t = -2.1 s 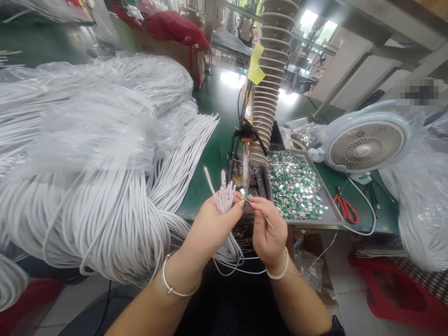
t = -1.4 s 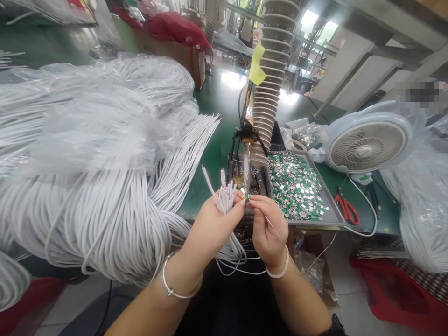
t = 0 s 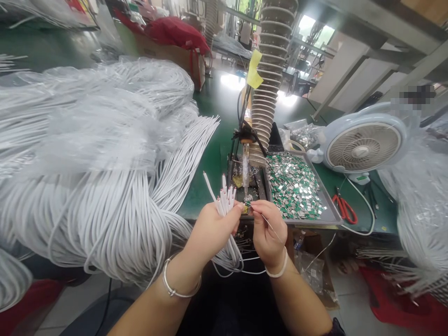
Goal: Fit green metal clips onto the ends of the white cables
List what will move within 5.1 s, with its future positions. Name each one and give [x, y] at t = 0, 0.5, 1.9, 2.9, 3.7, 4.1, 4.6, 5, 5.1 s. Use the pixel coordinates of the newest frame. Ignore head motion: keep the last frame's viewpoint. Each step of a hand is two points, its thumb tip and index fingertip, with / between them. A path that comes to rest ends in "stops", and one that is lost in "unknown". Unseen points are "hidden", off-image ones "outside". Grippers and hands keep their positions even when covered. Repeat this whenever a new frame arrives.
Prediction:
bunch of white cables: [225, 205] [224, 199] hidden [220, 225] [218, 225] [219, 226] [224, 222] stops
thin solder wire: [268, 222] [267, 218] [292, 223] [295, 203] [301, 206] [292, 213] [272, 224] stops
right hand: [257, 214]/[250, 210] [257, 209]/[249, 205] [284, 213]/[273, 208] [284, 192]/[280, 194] [284, 194]/[280, 194] [282, 196]/[276, 197] [262, 217]/[257, 215] [255, 217]/[252, 219] [255, 216]/[252, 219]

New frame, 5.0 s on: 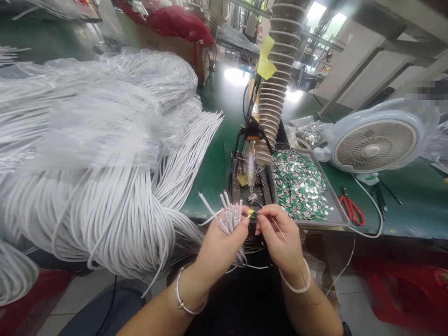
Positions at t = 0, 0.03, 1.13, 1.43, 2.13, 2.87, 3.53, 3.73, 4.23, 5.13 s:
bunch of white cables: [230, 220] [230, 220] [229, 209] [231, 205] [230, 203] [228, 208] [230, 214] [228, 212] [229, 204] [230, 201]
thin solder wire: [277, 227] [277, 227] [274, 232] [274, 229] [273, 229] [275, 228] [270, 228] [271, 225] [272, 218] [271, 216]
green metal clip: [254, 215] [254, 215] [252, 203] [254, 200] [254, 197] [252, 203] [252, 212] [250, 207] [249, 197] [251, 196]
left hand: [250, 217]/[252, 215] [250, 217]/[253, 215] [247, 208]/[248, 206] [247, 206]/[249, 202] [247, 203]/[250, 199] [248, 208]/[250, 205] [249, 215]/[250, 222] [248, 214]/[248, 216] [248, 204]/[248, 204] [248, 199]/[248, 199]
right hand: [260, 217]/[257, 219] [260, 216]/[257, 219] [262, 222]/[257, 214] [262, 216]/[256, 209] [261, 213]/[254, 205] [265, 217]/[258, 207] [262, 216]/[253, 215] [264, 219]/[254, 209] [265, 213]/[257, 208] [262, 211]/[254, 206]

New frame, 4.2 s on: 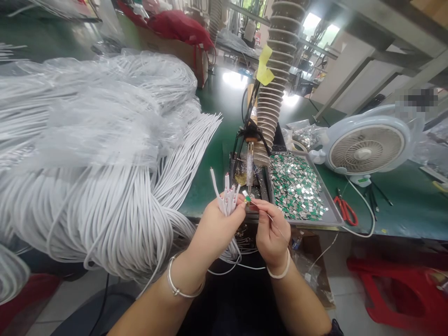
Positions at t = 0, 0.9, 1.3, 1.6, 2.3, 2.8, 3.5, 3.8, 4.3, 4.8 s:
bunch of white cables: [227, 203] [228, 201] [227, 204] [231, 220] [229, 226] stops
thin solder wire: [269, 217] [268, 215] [267, 217] [266, 223] [311, 209] [307, 210] [275, 237] [273, 239] [271, 235] [271, 235]
green metal clip: [247, 197] [249, 196] [247, 197] [250, 212] hidden hidden hidden hidden hidden hidden
left hand: [245, 204]/[246, 204] [246, 199]/[246, 199] [244, 202]/[245, 203] [248, 216]/[249, 221] [245, 232]/[245, 231] [246, 225]/[246, 225] [247, 225]/[251, 235] [248, 225]/[251, 225] [244, 220]/[248, 222] [245, 221]/[248, 222]
right hand: [262, 212]/[255, 208] [259, 210]/[252, 205] [259, 212]/[251, 207] [258, 217]/[248, 212] [296, 195]/[290, 192] [293, 194]/[288, 196] [259, 225]/[250, 226] [257, 228]/[248, 229] [257, 221]/[249, 224] [256, 222]/[250, 224]

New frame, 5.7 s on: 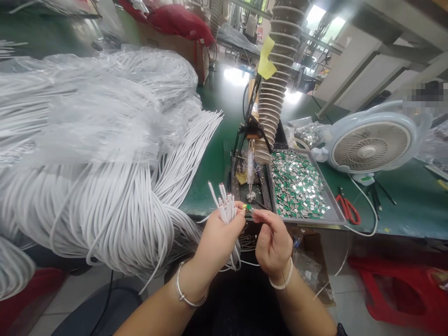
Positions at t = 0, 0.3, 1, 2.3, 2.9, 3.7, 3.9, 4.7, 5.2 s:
bunch of white cables: [227, 211] [228, 208] [230, 199] [229, 213] [228, 215] [230, 200] [230, 198] [228, 200] [228, 208]
green metal clip: [249, 207] [250, 204] [252, 196] [251, 210] [250, 213] [250, 194] [250, 194] [248, 194] [251, 201]
left hand: [246, 210]/[247, 209] [246, 207]/[247, 207] [249, 200]/[250, 199] [248, 212]/[248, 219] [248, 217]/[248, 225] [248, 200]/[248, 204] [249, 199]/[248, 203] [246, 200]/[245, 203] [248, 208]/[248, 214]
right hand: [263, 228]/[259, 213] [262, 222]/[254, 214] [263, 212]/[254, 205] [260, 213]/[252, 210] [258, 216]/[248, 213] [263, 212]/[255, 205] [263, 210]/[255, 203] [262, 211]/[254, 203] [268, 214]/[261, 208]

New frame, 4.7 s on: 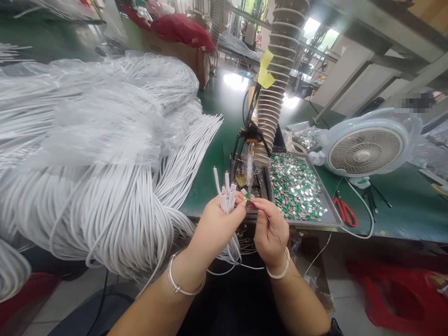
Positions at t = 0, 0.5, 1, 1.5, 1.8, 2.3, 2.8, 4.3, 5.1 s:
bunch of white cables: [227, 202] [228, 210] [226, 203] [227, 200] [227, 199] [229, 208] [222, 222] [227, 225] [229, 226]
thin solder wire: [267, 217] [272, 220] [269, 218] [268, 217] [268, 217] [268, 224] [292, 235] [289, 228] [275, 230]
green metal clip: [247, 196] [251, 203] [251, 201] [252, 197] [252, 198] [250, 205] hidden hidden hidden
left hand: [246, 202]/[245, 205] [248, 210]/[248, 216] [247, 203]/[248, 213] [247, 200]/[248, 208] [246, 199]/[248, 208] [246, 207]/[247, 217] [240, 216]/[240, 233] [247, 224]/[244, 228] [247, 222]/[252, 228]
right hand: [261, 213]/[253, 205] [267, 216]/[260, 210] [263, 213]/[255, 209] [261, 209]/[254, 204] [261, 209]/[254, 205] [261, 217]/[253, 212] [282, 230]/[274, 225] [278, 215]/[273, 217] [267, 224]/[263, 225]

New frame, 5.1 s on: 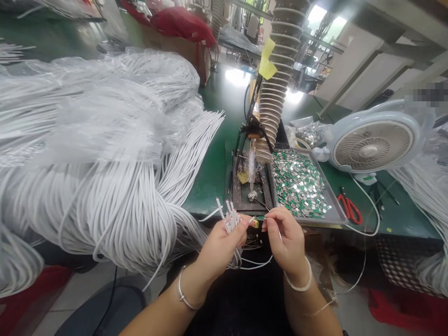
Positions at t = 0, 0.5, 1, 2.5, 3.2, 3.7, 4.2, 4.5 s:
bunch of white cables: [231, 222] [231, 221] [232, 222] [231, 207] [230, 198] [231, 197] [231, 202] [230, 198]
thin solder wire: [278, 227] [274, 229] [274, 232] [271, 224] stops
green metal clip: [261, 218] [257, 215] [256, 215] [254, 202] [254, 194] stops
left hand: [249, 218]/[254, 225] [250, 218]/[253, 221] [251, 218]/[255, 215] [249, 207]/[252, 204] [249, 201]/[253, 199] [250, 199]/[252, 195] [249, 203]/[249, 203] [249, 200]/[250, 198]
right hand: [270, 221]/[265, 221] [265, 221]/[260, 219] [263, 221]/[260, 219] [265, 218]/[257, 211] [262, 209]/[255, 201] [263, 209]/[256, 201] [263, 212]/[254, 205] [262, 209]/[254, 201]

